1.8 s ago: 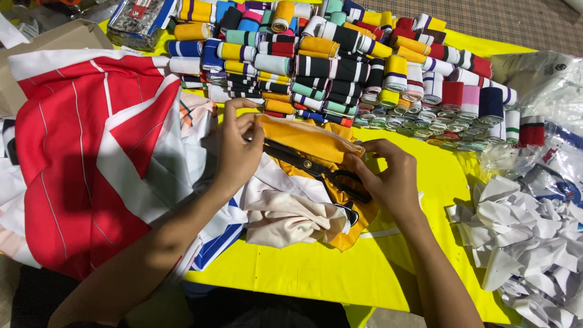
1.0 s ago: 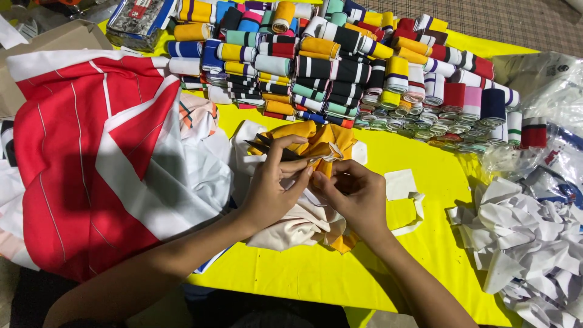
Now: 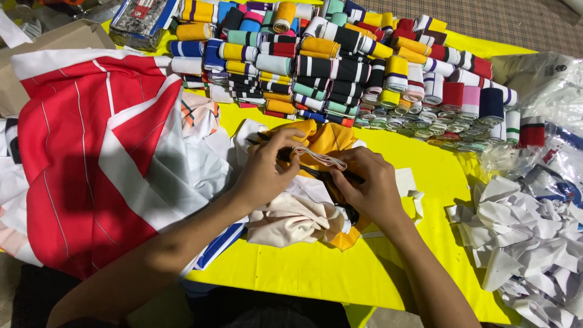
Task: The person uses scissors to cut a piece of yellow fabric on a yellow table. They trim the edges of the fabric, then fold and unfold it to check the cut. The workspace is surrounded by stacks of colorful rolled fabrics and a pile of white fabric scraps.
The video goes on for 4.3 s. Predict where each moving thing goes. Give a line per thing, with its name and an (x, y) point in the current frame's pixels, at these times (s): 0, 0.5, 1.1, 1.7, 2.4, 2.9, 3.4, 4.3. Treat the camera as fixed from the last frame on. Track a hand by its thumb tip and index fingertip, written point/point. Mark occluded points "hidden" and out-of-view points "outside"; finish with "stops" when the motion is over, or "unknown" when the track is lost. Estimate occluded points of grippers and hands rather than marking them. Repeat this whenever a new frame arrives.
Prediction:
yellow fabric strip with white edge: (319, 159) (325, 158) (324, 163) (320, 159) (317, 159) (316, 161) (325, 170) (335, 153)
left hand: (299, 159)/(305, 136) (303, 158)/(305, 145) (314, 163)/(312, 147) (308, 158)/(304, 145) (312, 162)/(312, 143) (308, 164)/(316, 151) (314, 177)/(327, 163) (327, 155)/(335, 133)
right hand: (330, 170)/(337, 162) (336, 164)/(345, 159) (325, 166)/(337, 163) (328, 164)/(335, 161) (329, 166)/(333, 156) (321, 171)/(325, 160) (325, 177)/(327, 161) (332, 162)/(334, 149)

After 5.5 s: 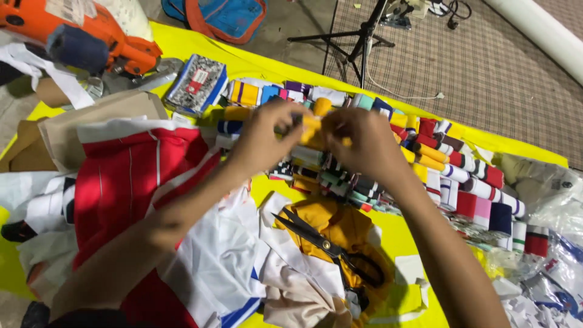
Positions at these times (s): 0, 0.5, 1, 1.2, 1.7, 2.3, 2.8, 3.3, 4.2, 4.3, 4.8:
yellow fabric strip with white edge: (314, 131) (305, 81) (298, 86) (301, 87) (300, 89) (302, 90) (304, 99) stops
black tailor's scissors: (330, 247) (330, 247) (330, 247) (330, 247) (330, 247) (330, 247) (330, 247) (330, 247) (330, 250) (329, 247) (341, 258)
yellow pinstriped fabric piece: (337, 232) (337, 232) (337, 232) (337, 232) (337, 232) (337, 232) (337, 232) (337, 232) (344, 253) (343, 251) (334, 253)
cream fabric piece: (299, 296) (299, 296) (299, 296) (299, 296) (299, 296) (299, 296) (299, 296) (299, 296) (303, 307) (298, 304) (291, 300)
left hand: (301, 130)/(309, 116) (296, 76)/(302, 67) (291, 91)/(296, 89) (295, 91)/(301, 85) (293, 95)/(300, 82) (294, 91)/(296, 90) (297, 231)/(297, 212) (328, 304)/(332, 265) (310, 327)/(318, 298) (313, 321)/(323, 297) (302, 311)/(318, 296)
right hand: (324, 138)/(324, 128) (317, 80)/(314, 71) (303, 95)/(304, 91) (302, 95)/(305, 93) (308, 97)/(306, 94) (310, 94)/(308, 94) (339, 251)/(339, 238) (347, 280)/(359, 270) (356, 304)/(355, 271) (358, 303)/(357, 271) (362, 309)/(363, 285)

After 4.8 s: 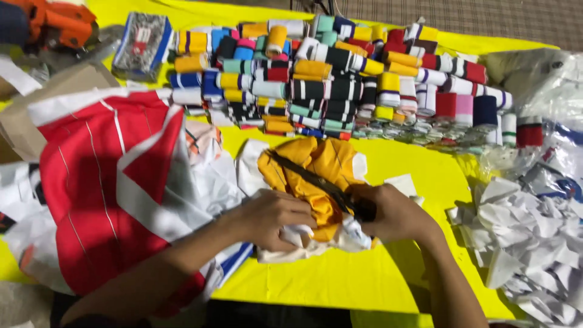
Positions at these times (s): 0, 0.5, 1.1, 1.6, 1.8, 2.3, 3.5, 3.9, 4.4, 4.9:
black tailor's scissors: (330, 190) (344, 167) (339, 157) (347, 152) (359, 143) (354, 148) (348, 152) (349, 149) (344, 150) (343, 151)
yellow pinstriped fabric piece: (312, 175) (317, 174) (317, 174) (317, 174) (317, 174) (317, 174) (315, 167) (306, 164) (295, 166) (298, 178)
cream fabric piece: (293, 244) (302, 224) (299, 228) (287, 209) (301, 220) (291, 225) (293, 235) (293, 233) (299, 262) (299, 262)
left hand: (299, 246)/(312, 229) (293, 204)/(298, 186) (293, 202)/(297, 196) (217, 150)/(226, 139) (287, 183)/(242, 132) (279, 183)/(287, 176) (303, 192)/(317, 175) (269, 158)/(246, 169) (293, 176)/(303, 167) (293, 180)/(270, 182)
right hand: (356, 231)/(354, 210) (368, 223)/(362, 203) (338, 225)/(340, 200) (352, 207)/(358, 193) (356, 206)/(362, 188) (354, 213)/(356, 193) (344, 200)/(355, 185) (343, 196)/(354, 181) (335, 202)/(343, 186) (335, 206)/(341, 188)

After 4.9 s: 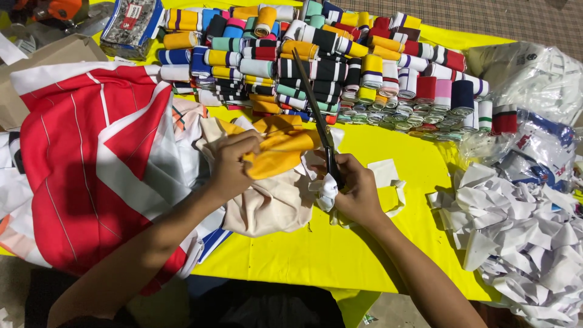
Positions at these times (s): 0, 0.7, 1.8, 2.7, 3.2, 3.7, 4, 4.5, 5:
black tailor's scissors: (326, 137) (332, 132) (380, 120) (369, 136) (372, 132) (355, 193) (335, 206) (334, 208) (336, 203)
yellow pinstriped fabric piece: (276, 149) (276, 144) (289, 157) (283, 156) (279, 150) (278, 135) (279, 128) (282, 118) (283, 133)
left hand: (273, 155)/(251, 158) (278, 168)/(291, 162) (316, 214)/(291, 203) (318, 179)/(320, 164) (315, 175)/(318, 162) (319, 147)/(325, 130) (306, 129)/(309, 110) (302, 122)/(290, 93) (314, 147)/(289, 109)
right hand: (315, 183)/(321, 165) (324, 185)/(326, 168) (348, 161)/(358, 150) (343, 187)/(350, 175) (349, 177)/(359, 167) (356, 237)/(348, 225) (351, 253)/(337, 248) (360, 249)/(340, 249) (349, 247)/(336, 247)

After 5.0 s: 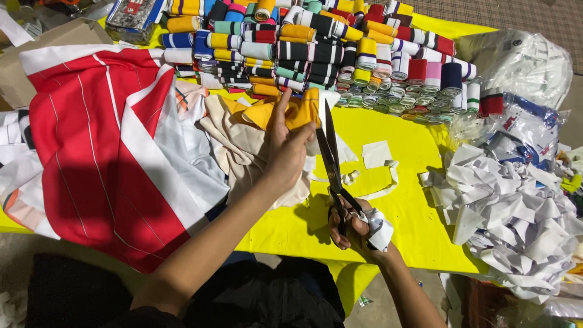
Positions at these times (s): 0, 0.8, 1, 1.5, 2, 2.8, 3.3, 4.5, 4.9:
yellow pinstriped fabric piece: (284, 111) (283, 115) (281, 116) (280, 117) (284, 118) (284, 118) (285, 119) (292, 122) (292, 122)
left hand: (314, 123)/(290, 89) (323, 133)/(298, 94) (323, 135)/(296, 95) (321, 135)/(296, 94) (326, 140)/(299, 98) (327, 138)/(309, 95) (327, 139)/(308, 95) (333, 150)/(316, 106) (333, 152)/(316, 109)
right hand: (347, 219)/(335, 220) (333, 219)/(329, 220) (333, 220)/(327, 220) (336, 221)/(330, 218) (330, 217)/(331, 220) (335, 221)/(330, 221) (333, 218)/(331, 222) (339, 217)/(333, 220) (343, 216)/(333, 219)

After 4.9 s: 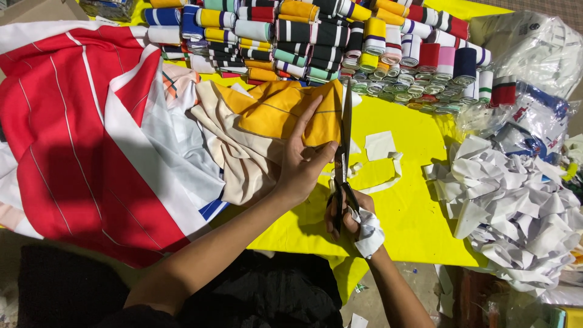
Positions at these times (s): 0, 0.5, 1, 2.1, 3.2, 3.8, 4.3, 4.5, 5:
black tailor's scissors: (341, 168) (342, 167) (342, 167) (324, 139) (327, 143) stops
yellow pinstriped fabric piece: (291, 111) (293, 113) (294, 113) (273, 78) (285, 90) stops
left hand: (337, 145)/(318, 97) (338, 145)/(319, 94) (339, 151)/(322, 102) (281, 92)/(276, 54) (289, 112)/(290, 61) (290, 113)/(290, 62) (291, 111)/(289, 60) stops
right hand: (345, 212)/(333, 214) (339, 209)/(331, 217) (345, 212)/(334, 216) (339, 181)/(339, 185) (338, 184)/(348, 193) (337, 181)/(341, 189) (337, 188)/(347, 193) (337, 187)/(347, 194) (340, 192)/(342, 190)

